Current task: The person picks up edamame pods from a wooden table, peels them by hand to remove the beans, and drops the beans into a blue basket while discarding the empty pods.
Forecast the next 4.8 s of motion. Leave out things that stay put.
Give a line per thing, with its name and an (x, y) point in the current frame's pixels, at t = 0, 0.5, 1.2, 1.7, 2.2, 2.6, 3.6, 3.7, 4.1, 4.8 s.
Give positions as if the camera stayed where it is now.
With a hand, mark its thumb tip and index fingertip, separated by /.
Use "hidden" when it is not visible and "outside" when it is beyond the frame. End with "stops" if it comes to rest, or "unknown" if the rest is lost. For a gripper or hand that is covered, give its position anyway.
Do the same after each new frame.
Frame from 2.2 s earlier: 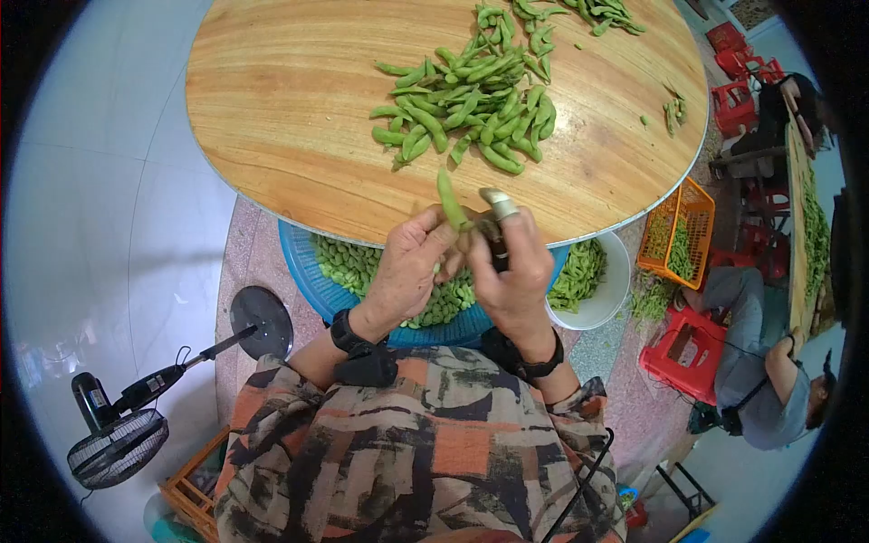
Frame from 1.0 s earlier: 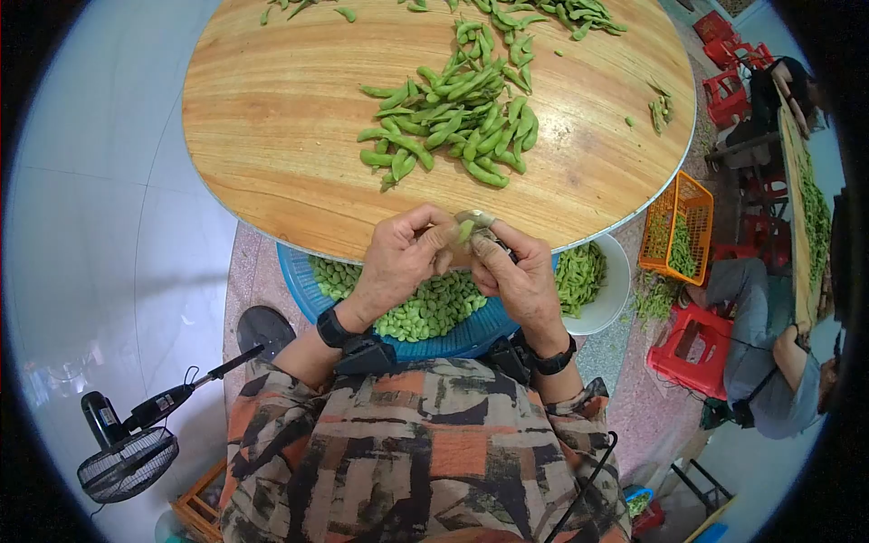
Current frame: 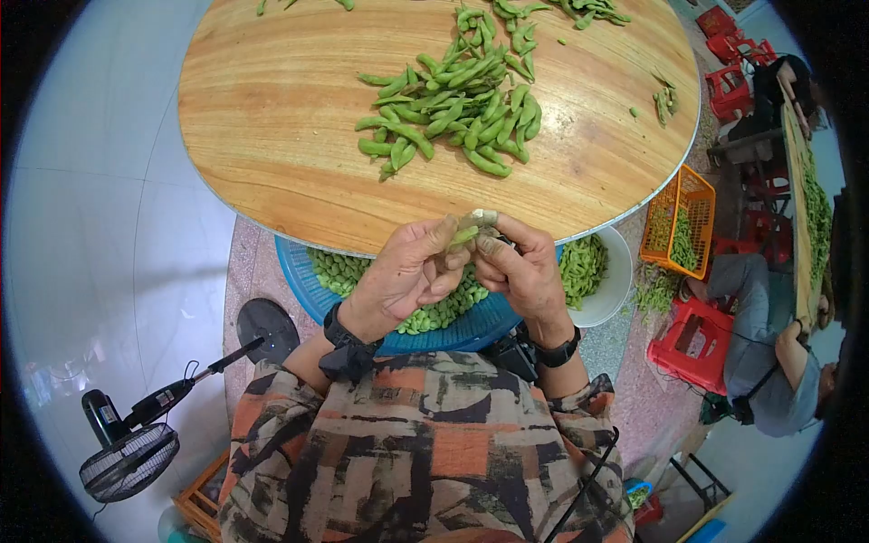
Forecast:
left hand: (449, 217)/(464, 241) (457, 221)/(457, 230) (457, 224)/(459, 236) (468, 231)/(456, 223) (451, 225)/(455, 225) (447, 217)/(452, 212) (444, 216)/(448, 203) (446, 222)/(452, 207) (440, 231)/(447, 218) (437, 224)/(452, 214)
right hand: (483, 240)/(464, 222) (484, 238)/(465, 231) (478, 245)/(467, 226) (481, 246)/(476, 226) (474, 241)/(467, 218) (463, 243)/(468, 204) (478, 220)/(486, 186) (477, 222)/(480, 186) (468, 230)/(466, 193) (459, 234)/(460, 192)

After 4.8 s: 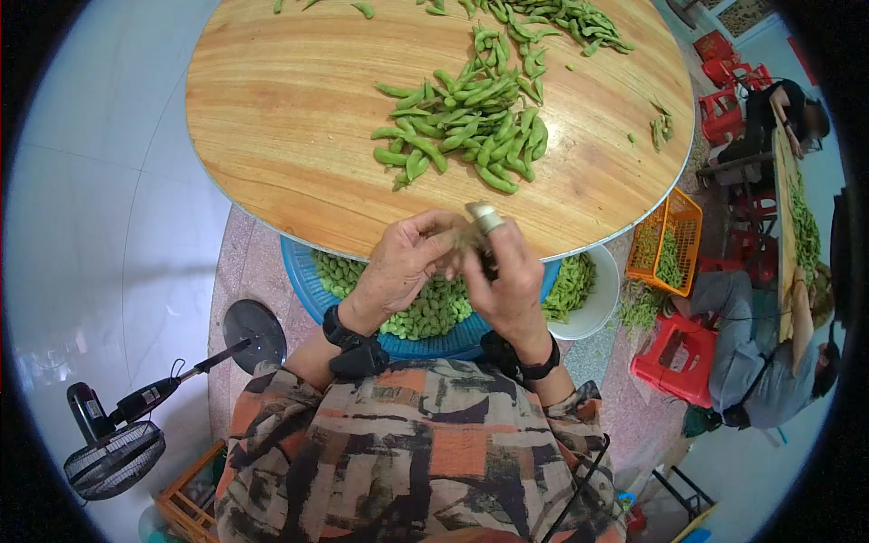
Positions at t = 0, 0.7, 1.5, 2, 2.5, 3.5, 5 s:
curved green edamame pod: (496, 181) (502, 184) (495, 195) (498, 227) (478, 235) (455, 222) (462, 232)
left hand: (451, 234)/(465, 226) (483, 186)/(489, 174) (477, 224)/(471, 223) (486, 239)/(482, 248) (485, 245)/(476, 237) (448, 230)/(474, 212) (447, 230)/(456, 236)
right hand: (472, 245)/(476, 207) (628, 276)/(634, 261) (503, 220)/(487, 210) (513, 234)/(495, 227) (494, 260)/(486, 249) (467, 254)/(475, 230) (481, 242)/(478, 229)

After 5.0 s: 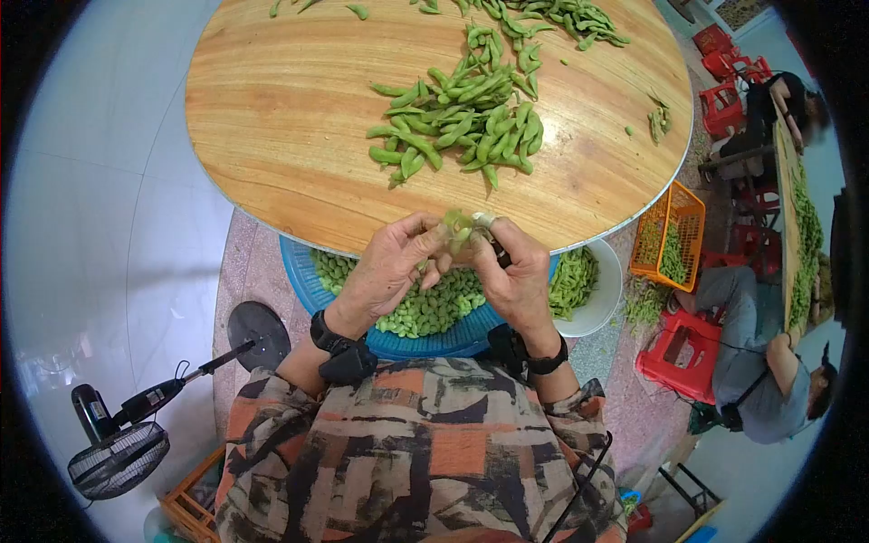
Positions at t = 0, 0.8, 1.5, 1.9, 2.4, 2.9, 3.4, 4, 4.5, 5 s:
curved green edamame pod: (458, 228) (472, 222) (462, 232) (443, 222) (432, 241) (578, 295) hidden hidden hidden hidden
plump green edamame pod: hidden hidden hidden hidden hidden hidden (435, 155) (455, 217) (456, 219) (448, 216)
left hand: (441, 226)/(451, 232) (452, 246)/(456, 249) (462, 261)/(455, 250) (444, 235)/(457, 229) (443, 243)/(458, 259) (429, 269)/(444, 253) (416, 159)/(422, 147) (436, 228)/(432, 229) (465, 225)/(451, 224) (445, 222)/(461, 209)
right hand: (475, 238)/(473, 224) (476, 237)/(475, 216) (471, 245)/(471, 227) (465, 245)/(474, 215) (465, 262)/(459, 239) (608, 300)/(607, 278) (541, 242)/(531, 221) (466, 219)/(452, 208) (474, 239)/(468, 223) (460, 239)/(465, 221)

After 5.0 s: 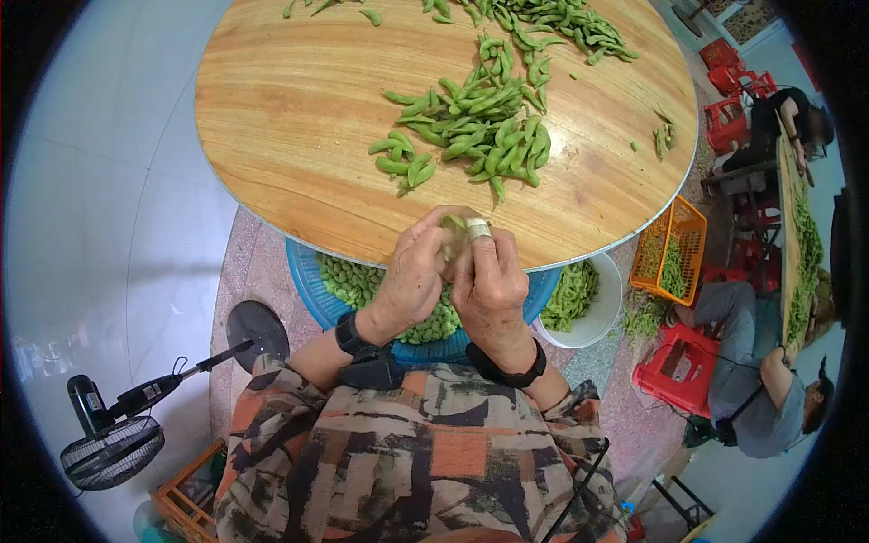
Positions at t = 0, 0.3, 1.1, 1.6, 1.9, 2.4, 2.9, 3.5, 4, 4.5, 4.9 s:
plump green edamame pod: (455, 225) (464, 226) (460, 238) (567, 274) (613, 274) hidden hidden hidden hidden hidden hidden
small green edamame pod: hidden hidden hidden hidden hidden (424, 168) (476, 213) (479, 223) (477, 246) (475, 235) (468, 240)
left hand: (453, 232)/(468, 219) (449, 223)/(471, 214) (440, 234)/(452, 223) (457, 303)/(465, 299) (416, 170)/(411, 160) (421, 169)/(424, 159) (463, 213)/(462, 209) (465, 226)/(468, 233) (466, 242)/(472, 238) (465, 233)/(471, 237) (455, 235)/(471, 242)
right hand: (467, 249)/(473, 231) (483, 248)/(485, 228) (479, 247)/(473, 235) (584, 279)/(581, 258) (641, 294)/(641, 281) (510, 223)/(502, 202) (489, 226)/(480, 212) (491, 233)/(477, 221) (497, 245)/(481, 232) (491, 241)/(480, 233) (483, 243)/(478, 224)

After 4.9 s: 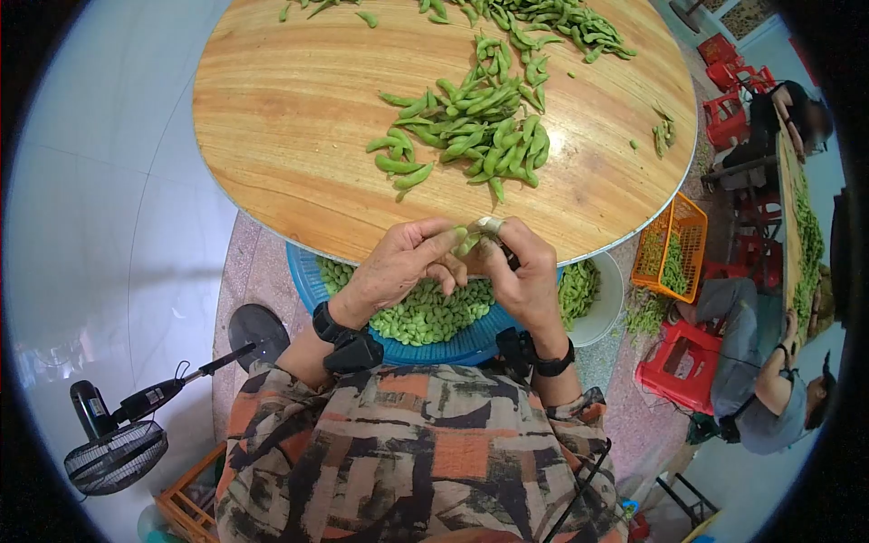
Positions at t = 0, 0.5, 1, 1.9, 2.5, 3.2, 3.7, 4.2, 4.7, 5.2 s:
flat green edamame pod: (413, 178) (413, 178) (413, 178) (423, 168) (472, 222) (478, 236) (467, 236) (531, 248) hidden hidden
curved green edamame pod: (395, 166) (395, 166) (395, 166) (395, 166) (395, 166) (395, 166) (395, 166) (395, 166) (389, 162) (474, 220)
left hand: (454, 238)/(470, 244) (461, 248)/(477, 239) (458, 250)/(471, 241) (418, 176)/(410, 163) (458, 234)/(456, 231) (455, 243)/(463, 219) (454, 243)/(465, 226) (462, 266)/(488, 249) (380, 165)/(377, 156) (455, 232)/(460, 227)
right hand: (483, 244)/(477, 226) (488, 255)/(487, 237) (485, 253)/(481, 237) (572, 262)/(569, 240) (481, 228)/(467, 226) (491, 241)/(472, 235) (477, 255)/(468, 249) (537, 262)/(531, 246) (632, 276)/(637, 261) (490, 230)/(474, 213)

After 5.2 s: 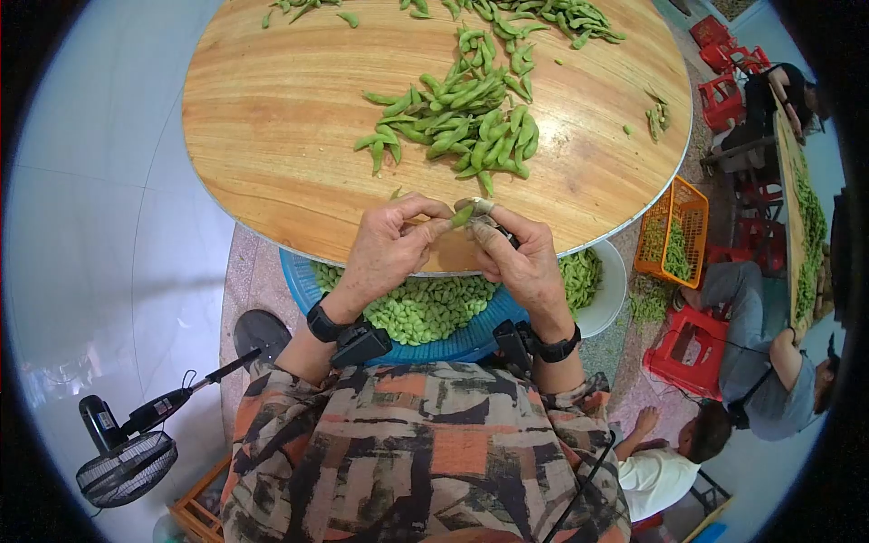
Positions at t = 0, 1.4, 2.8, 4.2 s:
curved green edamame pod: (462, 216) (456, 233) hidden hidden
green edamame pod: (368, 141) (368, 141) (437, 182) (462, 246)
left hand: (444, 230)/(448, 223) (449, 230)/(464, 227) (413, 192)/(420, 187) (448, 246)/(451, 263)
right hand: (478, 225)/(461, 209) (473, 246)/(473, 227) (508, 229)/(498, 209) (475, 260)/(463, 254)

